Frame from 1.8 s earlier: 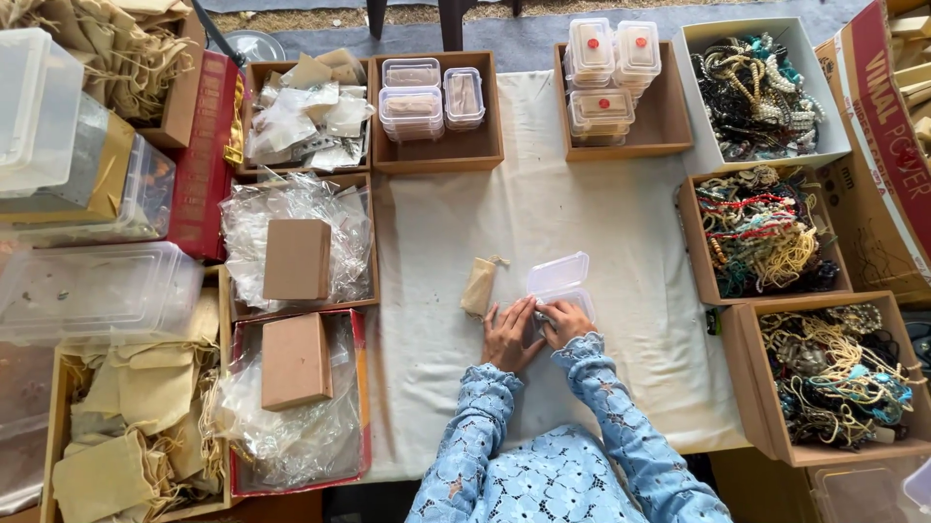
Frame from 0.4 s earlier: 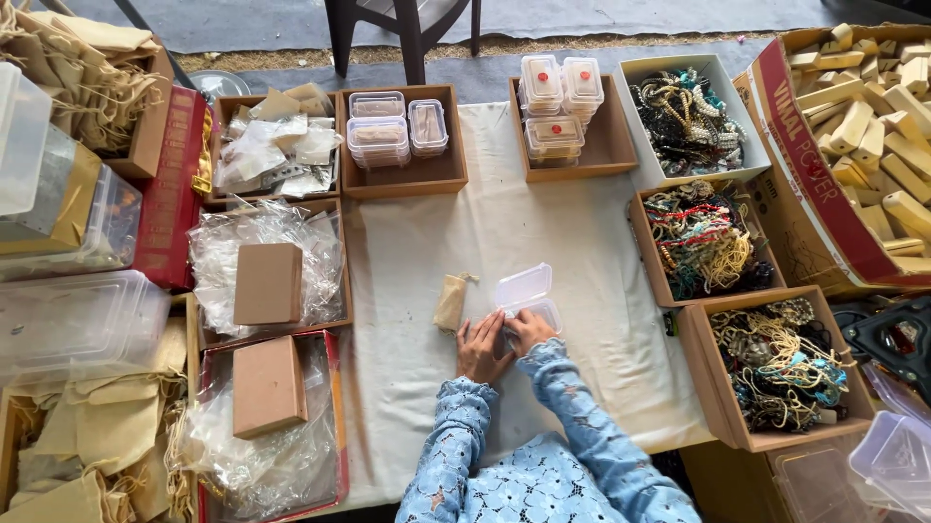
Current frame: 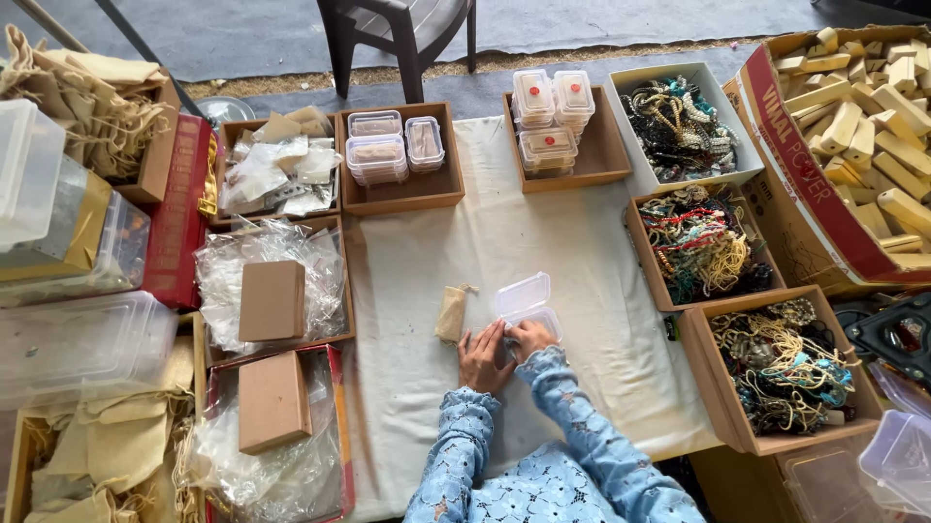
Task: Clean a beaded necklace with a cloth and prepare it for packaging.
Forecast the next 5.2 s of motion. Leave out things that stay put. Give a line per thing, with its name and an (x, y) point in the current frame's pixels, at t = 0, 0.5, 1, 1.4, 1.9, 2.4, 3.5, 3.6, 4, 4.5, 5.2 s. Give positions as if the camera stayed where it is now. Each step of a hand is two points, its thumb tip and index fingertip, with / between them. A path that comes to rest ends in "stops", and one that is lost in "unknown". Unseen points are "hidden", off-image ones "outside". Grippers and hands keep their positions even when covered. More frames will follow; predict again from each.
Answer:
white cleaning cloth: (509, 343) (508, 345) (506, 344) (522, 331) (535, 327) (540, 334) (518, 332) (537, 326) (513, 342) (510, 339) (508, 336)
right hand: (513, 341)/(506, 332) (517, 344)/(505, 331) (509, 348)/(503, 331) (526, 334)/(522, 321) (542, 334)/(537, 319) (550, 340)/(538, 339) (527, 339)/(525, 322) (541, 331)/(542, 321) (517, 342)/(504, 333) (519, 339)/(506, 327) (515, 337)/(504, 324)

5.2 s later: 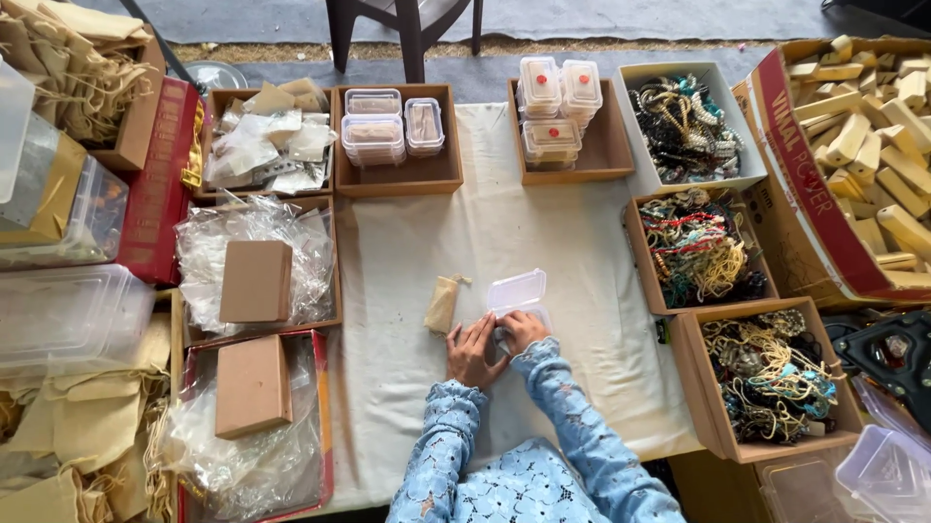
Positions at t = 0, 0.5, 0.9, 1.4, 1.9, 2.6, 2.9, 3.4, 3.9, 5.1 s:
small beige drawstring pouch: (442, 304) (442, 304) (442, 304) (442, 304) (442, 304) (442, 304) (445, 297) (449, 303) (457, 312) (524, 328)
white cleaning cloth: (500, 333) (503, 331) (530, 327) (507, 333) (605, 324) stops
left hand: (508, 356)/(492, 313) (508, 355)/(493, 313) (510, 353)/(493, 313) (510, 356)/(493, 314) (510, 352)/(493, 312) (454, 315)/(439, 294) (453, 314)/(431, 289) (454, 304)/(437, 302) (450, 309)/(445, 303) (518, 326)/(518, 316)
right hand: (507, 334)/(497, 321) (508, 332)/(502, 320) (538, 331)/(536, 321) (513, 329)/(511, 317) (539, 335)/(546, 308) (528, 342)/(540, 313) (527, 342)/(538, 314) (528, 344)/(539, 316) (528, 345)/(541, 315) (537, 339)/(541, 315)

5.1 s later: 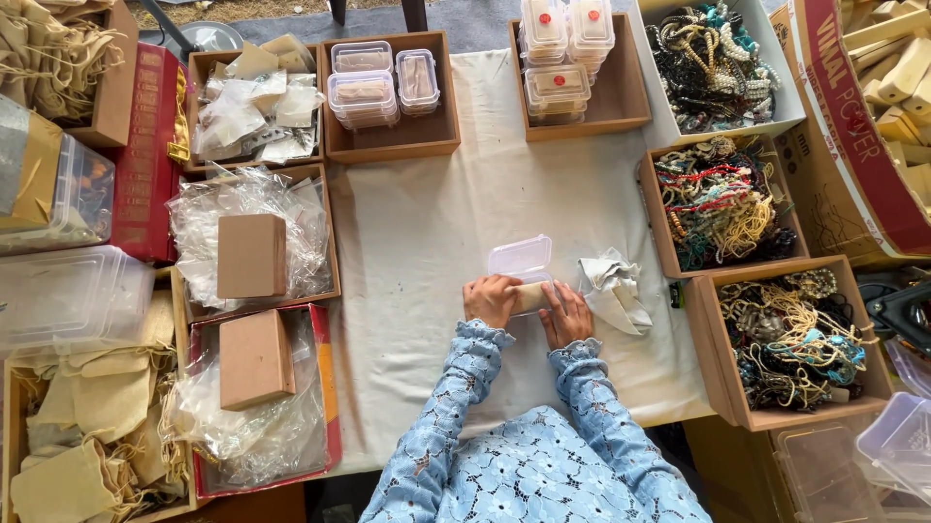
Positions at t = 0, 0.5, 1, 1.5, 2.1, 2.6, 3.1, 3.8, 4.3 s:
left hand: (521, 294)/(520, 283) (510, 301)/(484, 276) (488, 291)/(475, 289) (503, 306)/(491, 296) (484, 262)/(492, 258) (503, 304)/(496, 286) (511, 314)/(505, 286) (509, 314)/(505, 282) (507, 301)/(503, 277)

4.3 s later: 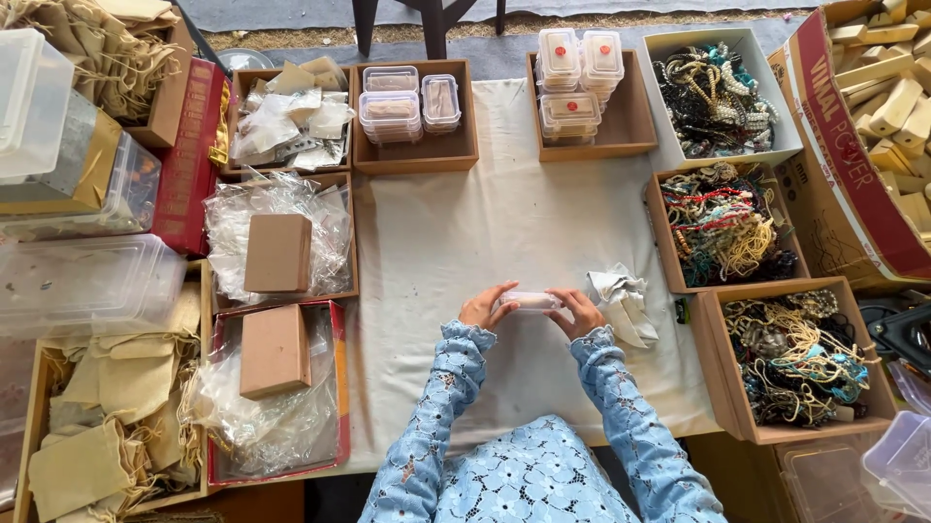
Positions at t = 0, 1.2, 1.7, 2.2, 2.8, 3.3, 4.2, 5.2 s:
white cleaning cloth: (621, 304) (621, 304) (621, 304) (621, 304) (552, 303) (543, 294) (537, 306) (543, 294)
left hand: (518, 304)/(515, 282) (502, 299)/(495, 286) (502, 299)/(494, 286) (512, 333)/(506, 290) (511, 326)/(496, 284) stops
right hand: (545, 314)/(548, 288) (534, 303)/(532, 280) (533, 301)/(533, 280) (567, 311)/(558, 288) (559, 307)/(552, 281) (545, 308)/(533, 284) (541, 324)/(528, 304) (547, 307)/(533, 286)

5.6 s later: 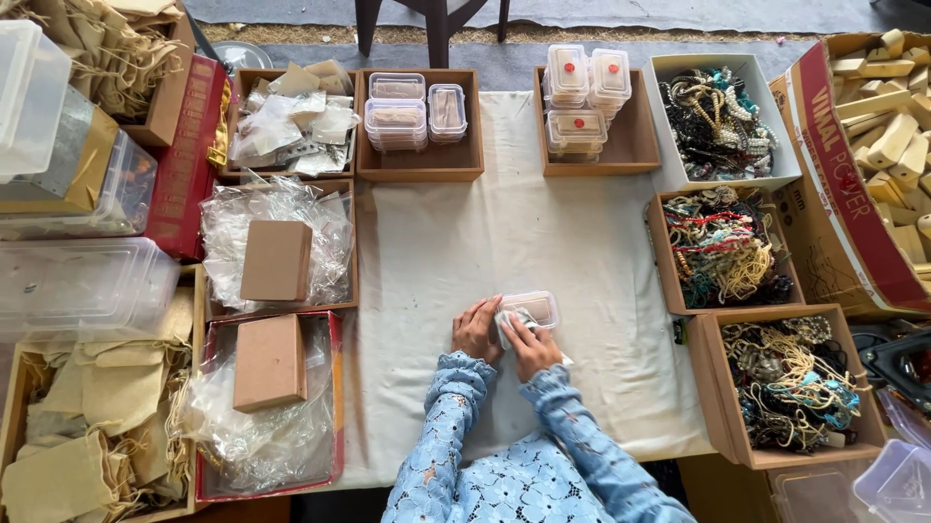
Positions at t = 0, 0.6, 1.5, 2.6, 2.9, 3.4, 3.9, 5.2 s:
white cleaning cloth: (512, 323) (539, 306) (515, 316) (517, 315) (544, 301) (554, 323) (526, 307) (549, 304)
right hand: (523, 344)/(506, 319) (540, 324)/(527, 299) (517, 339)/(502, 313) (517, 338)/(503, 312) (542, 317)/(532, 292) (555, 342)/(541, 316) (528, 324)/(514, 299) (550, 320)/(535, 295)

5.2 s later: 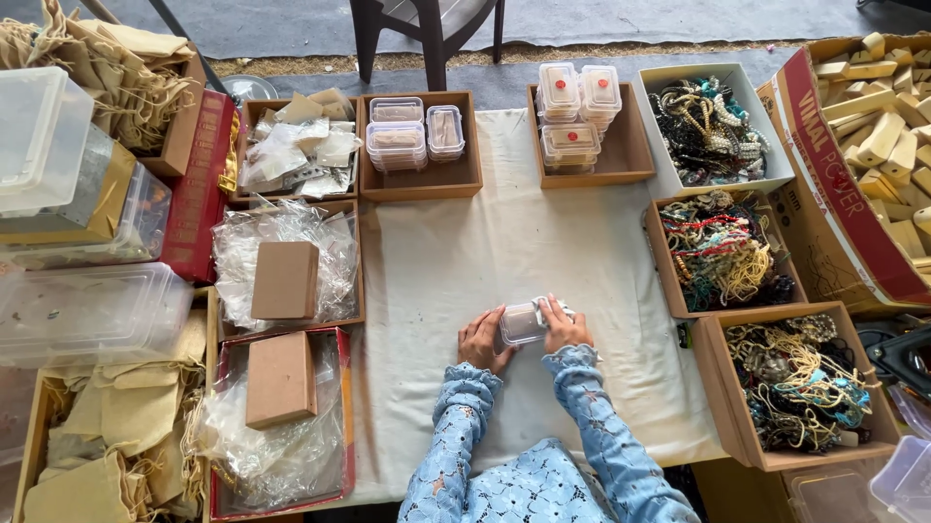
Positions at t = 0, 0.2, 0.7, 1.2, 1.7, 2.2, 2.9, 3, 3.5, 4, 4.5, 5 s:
clear plastic box with hinged lid: (528, 323) (529, 322) (530, 323) (530, 321) (532, 322) (533, 322) (540, 326) (539, 325) (500, 238) (461, 145) (450, 128) (453, 133)
white cleaning cloth: (550, 309) (544, 319) (558, 331) (532, 316) (533, 338) (592, 311) (597, 323) (597, 321) (599, 321) (605, 323) stops
left hand: (515, 349)/(500, 305) (516, 349)/(502, 305) (516, 348)/(502, 306) (515, 346)/(504, 305) (513, 346)/(504, 305) (520, 347)/(505, 306) (539, 351)/(536, 291) (533, 351)/(541, 292) (500, 266)/(490, 214) (468, 162)/(453, 131) (462, 147)/(449, 119) (463, 162)/(458, 133)
right hand: (553, 325)/(536, 301) (542, 342)/(532, 313) (566, 352)/(545, 324) (538, 335)/(523, 306) (540, 365)/(519, 334) (591, 332)/(582, 301) (588, 334)/(589, 312) (588, 335)/(590, 313) (591, 336)/(592, 313) (597, 340)/(600, 316) (594, 346)/(594, 322) (593, 348)/(594, 323)

